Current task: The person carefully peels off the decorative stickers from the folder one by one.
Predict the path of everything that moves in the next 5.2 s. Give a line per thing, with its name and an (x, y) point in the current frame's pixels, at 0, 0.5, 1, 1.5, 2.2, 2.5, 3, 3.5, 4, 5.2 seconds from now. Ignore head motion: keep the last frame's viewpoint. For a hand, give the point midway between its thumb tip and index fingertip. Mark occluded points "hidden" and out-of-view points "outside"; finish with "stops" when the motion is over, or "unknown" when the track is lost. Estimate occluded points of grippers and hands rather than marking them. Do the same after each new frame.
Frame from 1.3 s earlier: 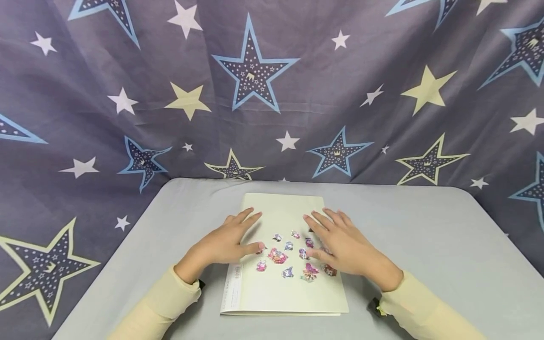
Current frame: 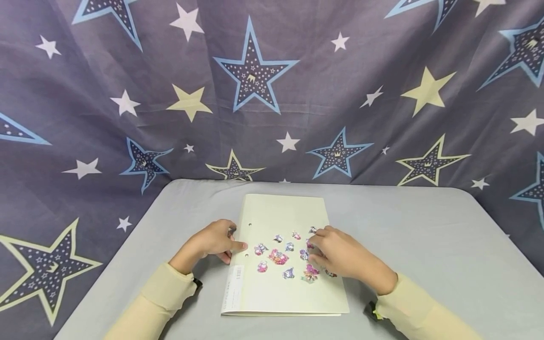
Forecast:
left hand: (235, 235) (236, 239) (238, 232) (239, 226) stops
right hand: (304, 253) (299, 255) (299, 256) (300, 255) (303, 252) (305, 251) (309, 249) (310, 248) (317, 239) (337, 247)

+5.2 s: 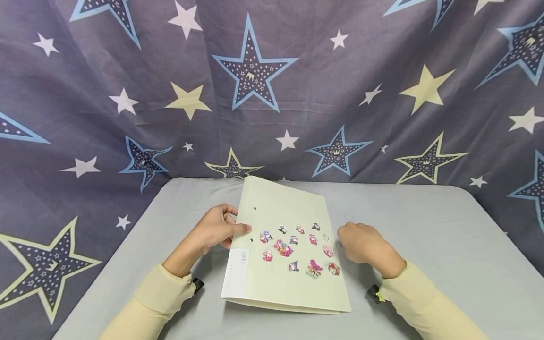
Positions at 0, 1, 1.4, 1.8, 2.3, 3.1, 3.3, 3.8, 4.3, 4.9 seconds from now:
small pink and white cartoon sticker: (327, 250) (324, 250) (323, 249) (323, 248) (323, 247) (327, 239) (331, 239) (344, 242) (340, 244) hidden
right hand: (336, 245) (320, 251) (321, 249) (322, 250) (323, 249) (330, 243) (331, 242) (343, 238) (340, 240) (329, 253)

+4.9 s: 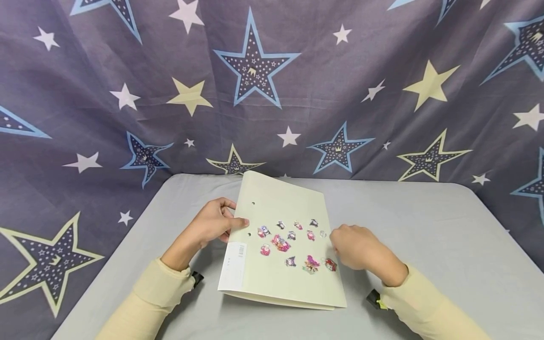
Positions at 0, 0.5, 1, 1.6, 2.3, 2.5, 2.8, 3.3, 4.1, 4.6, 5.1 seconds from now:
round red cartoon sticker: (331, 264) (328, 263) (325, 264) (323, 261) (329, 254) (331, 254) (334, 247) (345, 235) hidden hidden (348, 236)
right hand: (330, 249) (328, 266) (324, 265) (325, 258) (330, 253) (331, 251) (333, 246) (343, 231) (341, 239) (345, 238) (348, 231)

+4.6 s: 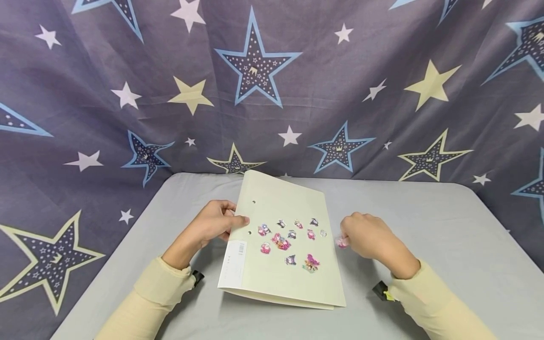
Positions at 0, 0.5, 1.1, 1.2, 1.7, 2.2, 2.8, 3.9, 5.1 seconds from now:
right hand: (346, 237) (349, 230) (350, 226) (347, 228) (333, 240) (318, 255) (308, 268) (306, 265) (304, 262)

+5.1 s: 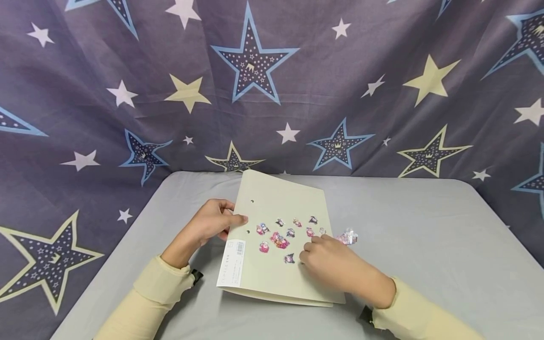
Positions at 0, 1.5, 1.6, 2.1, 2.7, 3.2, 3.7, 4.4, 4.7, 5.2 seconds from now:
large pink and green cartoon sticker: hidden (326, 241) (329, 236) (345, 226) (347, 226) (343, 229) hidden hidden hidden hidden
right hand: (302, 260) (318, 236) (323, 231) (341, 221) (348, 221) (340, 223) (326, 228) (319, 232) stops

